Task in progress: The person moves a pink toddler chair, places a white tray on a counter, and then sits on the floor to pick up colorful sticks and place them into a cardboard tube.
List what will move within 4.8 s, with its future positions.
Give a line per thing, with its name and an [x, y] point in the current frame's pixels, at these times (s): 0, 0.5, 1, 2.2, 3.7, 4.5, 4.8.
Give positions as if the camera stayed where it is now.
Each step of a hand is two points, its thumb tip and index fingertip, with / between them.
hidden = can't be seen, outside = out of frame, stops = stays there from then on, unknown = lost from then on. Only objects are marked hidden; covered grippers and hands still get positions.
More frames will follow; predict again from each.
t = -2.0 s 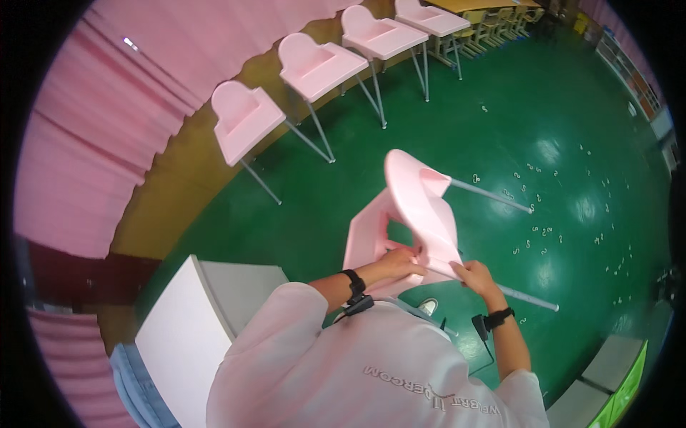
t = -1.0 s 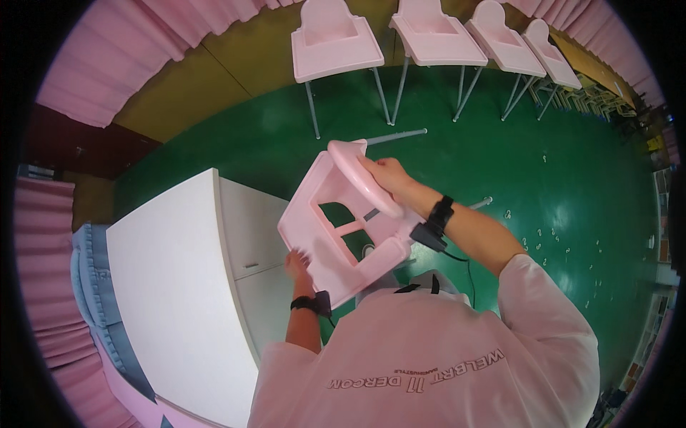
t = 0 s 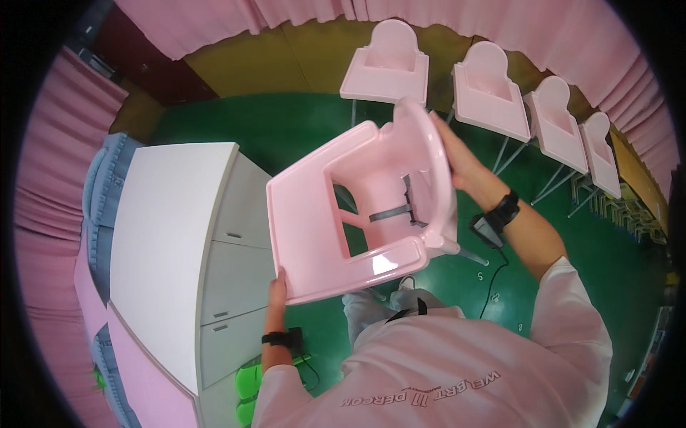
pink toddler high chair: [367, 205] [320, 105] [197, 34] [159, 22] [238, 47] [247, 49] [252, 53]
left hand: [279, 269]/[291, 283] [150, 221]/[165, 218] [49, 151]/[60, 159] [91, 92]/[98, 96] [236, 123]/[244, 126] [263, 110]/[271, 116] [268, 106]/[269, 117]

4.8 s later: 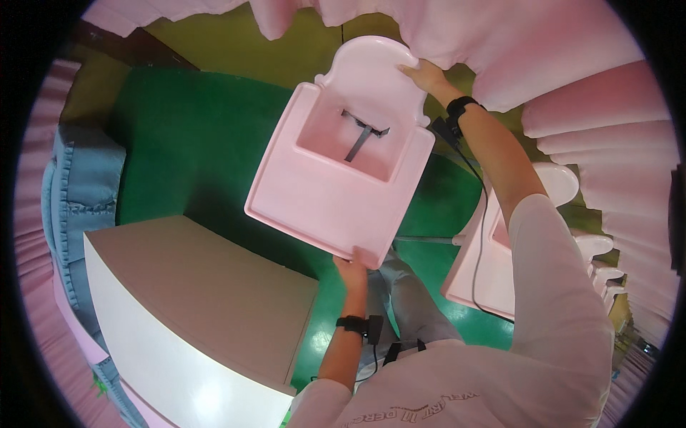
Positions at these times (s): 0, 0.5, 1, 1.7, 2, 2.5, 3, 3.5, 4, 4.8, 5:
pink toddler high chair: [345, 155] [335, 161] [340, 185] stops
left hand: [354, 246]/[346, 246] [348, 249]/[333, 248] [279, 421]/[278, 414] [434, 424]/[433, 422] outside outside outside outside outside outside outside
right hand: [398, 66]/[407, 60] [409, 71]/[423, 61] [328, 262]/[323, 261] [346, 427]/[348, 425] outside outside outside outside outside outside outside

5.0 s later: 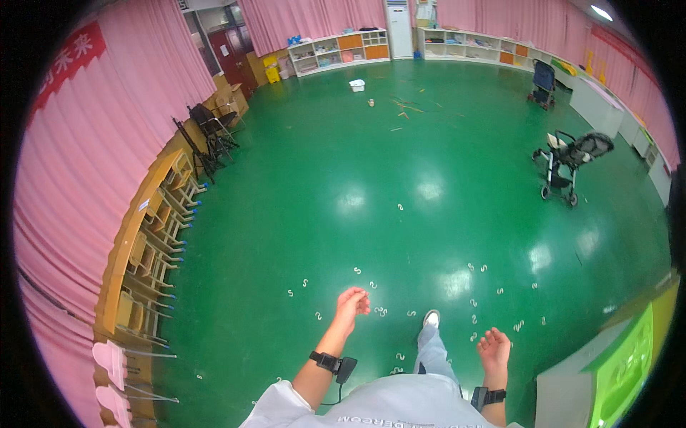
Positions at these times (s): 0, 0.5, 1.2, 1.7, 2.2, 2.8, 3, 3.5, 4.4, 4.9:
left hand: [362, 291]/[364, 294] [325, 215]/[329, 216] [321, 122]/[322, 123] [303, 113]/[304, 115] [308, 91]/[309, 92] [313, 84]/[314, 85] [314, 84]/[314, 85] [327, 75]/[327, 77] [350, 86]/[348, 90] [354, 95]/[354, 98]
right hand: [498, 331]/[494, 329] [430, 156]/[428, 157] [401, 120]/[400, 122] [375, 86]/[375, 90] [373, 82]/[373, 85] [373, 74]/[372, 76] [369, 71]/[369, 74] [368, 68]/[368, 71] [367, 86]/[370, 87] [369, 94]/[370, 95]

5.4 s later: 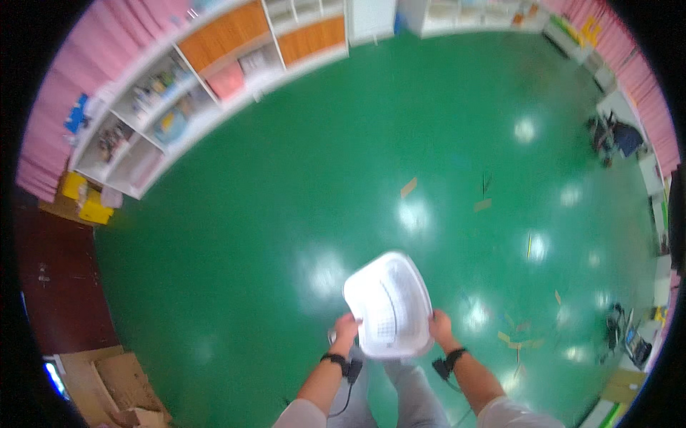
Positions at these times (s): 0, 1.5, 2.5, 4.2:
white plastic basket tray: [389, 306] [146, 105] [142, 54] hidden
left hand: [365, 320]/[364, 314] [130, 134]/[132, 138] [120, 77]/[122, 73] [204, 63]/[212, 63]
right hand: [431, 317]/[433, 315] [158, 101]/[162, 103] [149, 45]/[159, 39] [143, 236]/[155, 240]

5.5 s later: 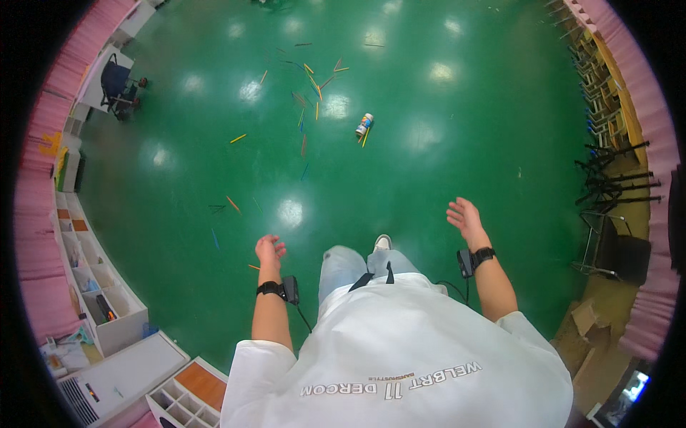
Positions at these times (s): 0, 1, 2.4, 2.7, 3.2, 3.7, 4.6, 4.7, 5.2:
cardboard pencil tube: [364, 125] [364, 125] [327, 135] [334, 137] [337, 126] stops
orange pencil: [360, 138] [360, 138] [360, 138] [362, 137] [356, 109] [354, 102] [341, 107] [342, 105] [348, 101]
left hand: [271, 239]/[272, 238] [309, 162]/[310, 165] [333, 128]/[328, 126] [338, 133]/[334, 127] [340, 128]/[338, 119] stops
right hand: [459, 205]/[456, 204] [390, 124]/[392, 122] [360, 131]/[359, 128] [368, 138]/[366, 138] [363, 115]/[361, 113] [358, 103]/[356, 103] [341, 111]/[340, 111] [342, 108]/[341, 108] [350, 101]/[345, 101]

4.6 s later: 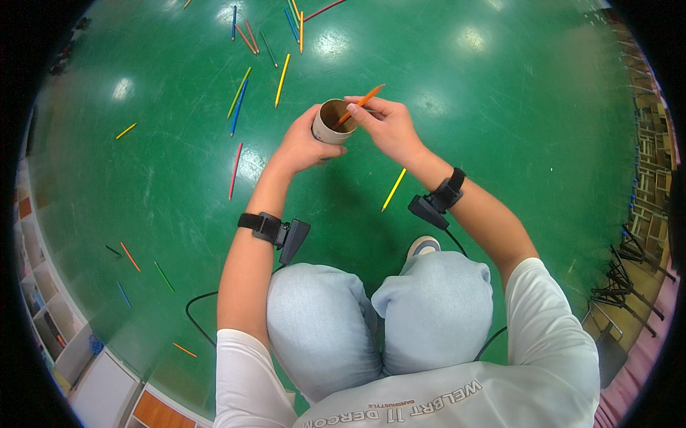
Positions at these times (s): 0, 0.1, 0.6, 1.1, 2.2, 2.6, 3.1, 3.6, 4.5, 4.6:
cardboard pencil tube: [333, 125] [332, 126] [327, 126] [328, 131] [321, 133] [317, 134] [316, 135] [318, 133] [299, 144] [294, 143]
orange pencil: [358, 105] [362, 101] [405, 107] [380, 100] [332, 126] [330, 127] [327, 127] [328, 126] [309, 131] [304, 130]
yellow pencil: [394, 188] [394, 188] [394, 188] [394, 188] [410, 209] [424, 233] [424, 229] [419, 222] [344, 250] [349, 241]
left hand: [342, 150]/[338, 115] [341, 153]/[338, 115] [337, 152]/[331, 113] [334, 157]/[332, 119] [330, 157]/[325, 119] [326, 158]/[322, 120] [325, 156]/[319, 122] [326, 155]/[319, 119] [309, 163]/[299, 127] [307, 162]/[296, 126]
right hand: [351, 109]/[345, 104] [358, 101]/[352, 98] [400, 95]/[378, 83] [363, 84]/[354, 109] [406, 181]/[406, 172] [427, 227]/[422, 217] [426, 231]/[427, 218] [419, 171]/[419, 168] [350, 239]/[347, 236] [354, 228]/[352, 225]

